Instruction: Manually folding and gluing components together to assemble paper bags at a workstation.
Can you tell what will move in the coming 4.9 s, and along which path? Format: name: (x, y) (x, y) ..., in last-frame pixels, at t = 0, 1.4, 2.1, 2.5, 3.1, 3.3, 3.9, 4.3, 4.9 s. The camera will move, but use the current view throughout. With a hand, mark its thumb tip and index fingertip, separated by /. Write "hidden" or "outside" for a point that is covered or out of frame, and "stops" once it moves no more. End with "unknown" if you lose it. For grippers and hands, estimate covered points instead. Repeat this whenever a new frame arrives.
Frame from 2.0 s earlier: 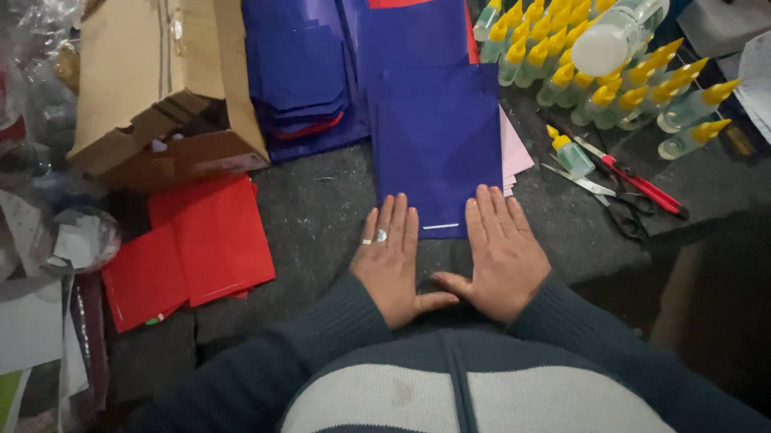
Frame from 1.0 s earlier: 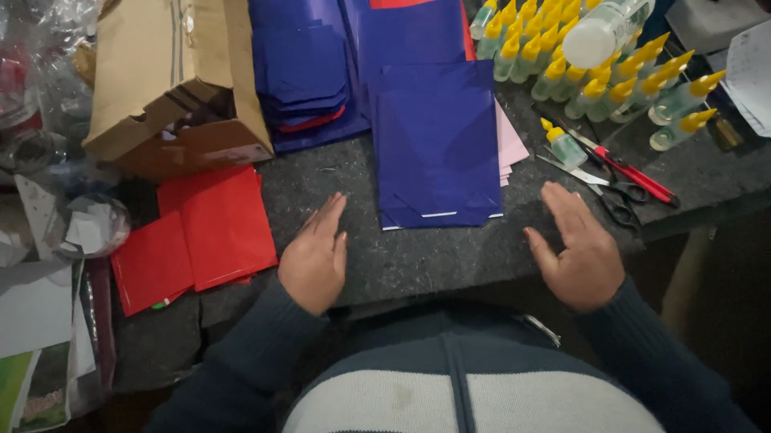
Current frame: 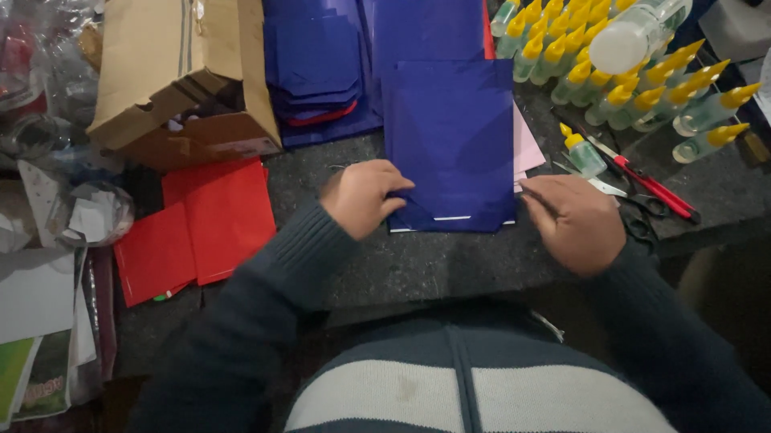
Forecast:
blue paper bag with folded base: (452, 150) (455, 163) (458, 162) stops
left hand: (403, 201)/(407, 183) (422, 216)/(425, 205) (416, 211)/(419, 211) (424, 204)/(422, 200) (423, 197)/(420, 196) (422, 197)/(420, 196) (425, 199)/(425, 194) (424, 200)/(425, 197) (427, 206)/(427, 202)
right hand: (526, 202)/(524, 182) (497, 222)/(490, 202) (489, 238)/(490, 193) (490, 238)/(490, 195) (507, 209)/(500, 197) (507, 209)/(500, 199) (502, 209)/(499, 199) (502, 208)/(499, 199) (509, 217)/(496, 202)

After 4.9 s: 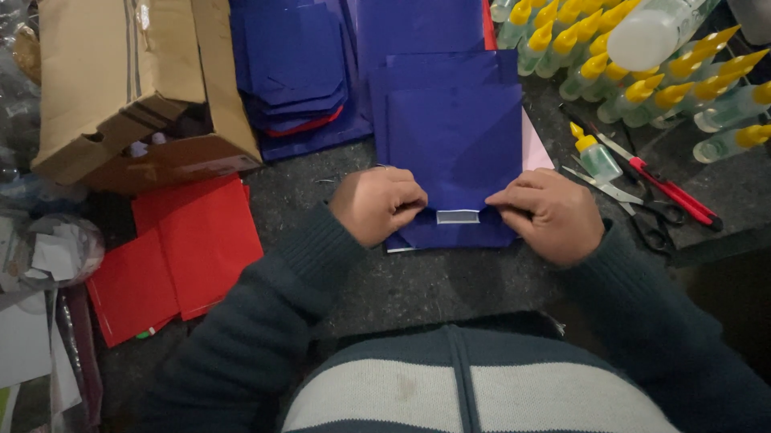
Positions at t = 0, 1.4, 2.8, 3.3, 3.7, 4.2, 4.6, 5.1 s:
left hand: (419, 206)/(420, 202) (416, 214)/(418, 208) (418, 221)/(430, 210) (414, 224)/(428, 213) (419, 227)/(429, 214) (414, 231)/(427, 215) (413, 237)/(431, 215) (429, 254)/(438, 210)
right hand: (505, 216)/(492, 201) (507, 216)/(499, 204) (506, 228)/(496, 209) (511, 234)/(495, 211) (513, 238)/(496, 210) (523, 239)/(500, 210) (456, 270)/(457, 213) (460, 265)/(461, 213)

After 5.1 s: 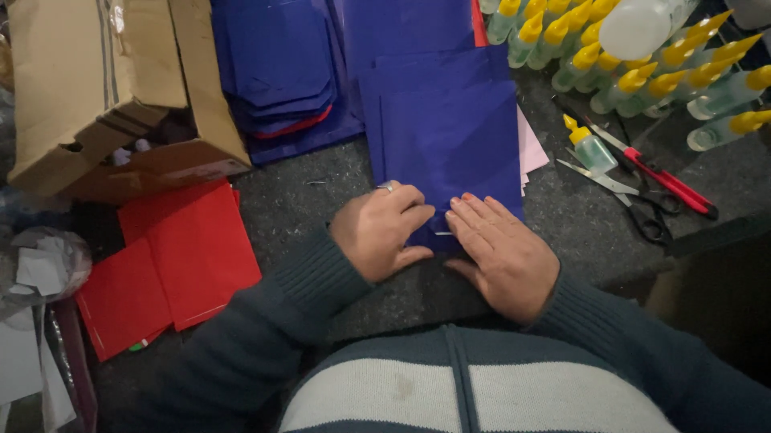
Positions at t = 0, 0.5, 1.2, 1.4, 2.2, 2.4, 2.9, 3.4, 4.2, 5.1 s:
blue paper bag with folded base: (452, 165) (452, 167) (447, 167) (451, 168) (448, 167) (449, 166) (450, 161) (441, 162) (425, 165) (415, 165)
left hand: (423, 257)/(429, 213) (425, 256)/(428, 216) (443, 292)/(465, 236) (448, 307)/(464, 232) (459, 325)/(427, 209) (459, 323)/(425, 207) (447, 240)/(424, 167) (478, 279)/(467, 198) (428, 272)/(405, 204) (346, 237)/(338, 224)
right hand: (454, 267)/(452, 215) (455, 265)/(451, 218) (460, 271)/(452, 222) (456, 272)/(449, 223) (460, 276)/(494, 207) (461, 274)/(503, 201) (508, 253)/(552, 180) (504, 250)/(525, 191) (454, 270)/(448, 208) (462, 267)/(469, 199)

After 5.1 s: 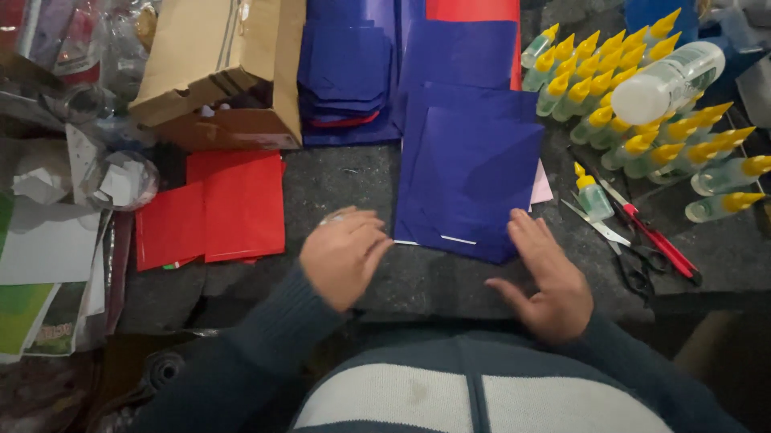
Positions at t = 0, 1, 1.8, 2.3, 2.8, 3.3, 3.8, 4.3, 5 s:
blue paper bag with folded base: (471, 183) (475, 173) outside (464, 23) (463, 31) stops
blue paper bag with white edge: hidden hidden (457, 171) (457, 171) (461, 184) (453, 194) (458, 253) (460, 249) (443, 217)
left hand: (386, 239)/(381, 226) (450, 261)/(462, 227) outside (452, 90)/(463, 50) (435, 264)/(445, 216) (425, 265)/(437, 244) (400, 290)/(425, 280) (376, 281)/(402, 266) (378, 264)/(395, 239)
right hand: (489, 290)/(509, 226) (523, 264)/(535, 224) (525, 265)/(533, 226) (517, 267)/(522, 232) (494, 277)/(495, 233) (502, 282)/(489, 251) (537, 262)/(514, 233) (556, 234)/(545, 210) (528, 226)/(522, 193)

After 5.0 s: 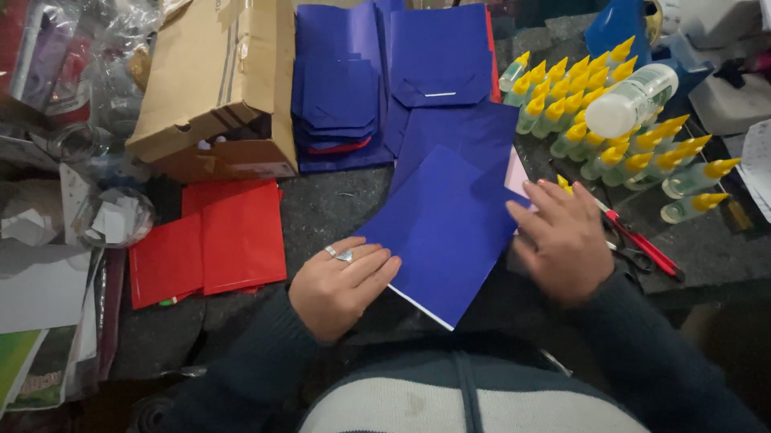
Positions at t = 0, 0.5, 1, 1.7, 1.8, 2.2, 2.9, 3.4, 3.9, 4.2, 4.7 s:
blue paper bag with white edge: (438, 235) (450, 226) (447, 220) (451, 205) stops
left hand: (378, 284)/(395, 258) (429, 305)/(437, 287) (404, 294)/(407, 287) (409, 251)/(398, 231) (410, 251)/(398, 228) (413, 250)/(395, 217) (411, 252)/(393, 218) (455, 286)/(461, 242) (478, 328)/(470, 252) (480, 331)/(486, 263) (480, 329)/(487, 260)
right hand: (517, 239)/(510, 208) (493, 305)/(470, 281) (505, 294)/(487, 278) (493, 257)/(515, 256) (492, 257)/(513, 256) (497, 257)/(517, 264) (497, 258)/(518, 266) (499, 257)/(520, 265) (500, 257)/(521, 264) (501, 255)/(521, 264) (505, 266)/(522, 263)

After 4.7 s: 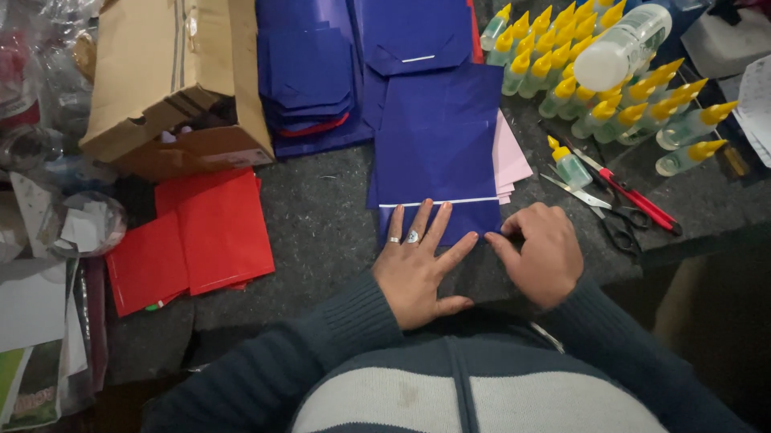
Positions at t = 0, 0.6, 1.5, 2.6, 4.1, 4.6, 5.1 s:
left hand: (467, 305)/(471, 233) (391, 309)/(370, 241) (446, 257)/(452, 213) (455, 267)/(465, 233) (442, 264)/(457, 228) (432, 252)/(433, 241) (439, 253)/(437, 244)
right hand: (491, 237)/(509, 233) (501, 236)/(514, 233) (495, 247)/(508, 230) (506, 255)/(514, 229) (515, 263)/(497, 247) (516, 256)/(507, 239) (513, 255)/(510, 228)

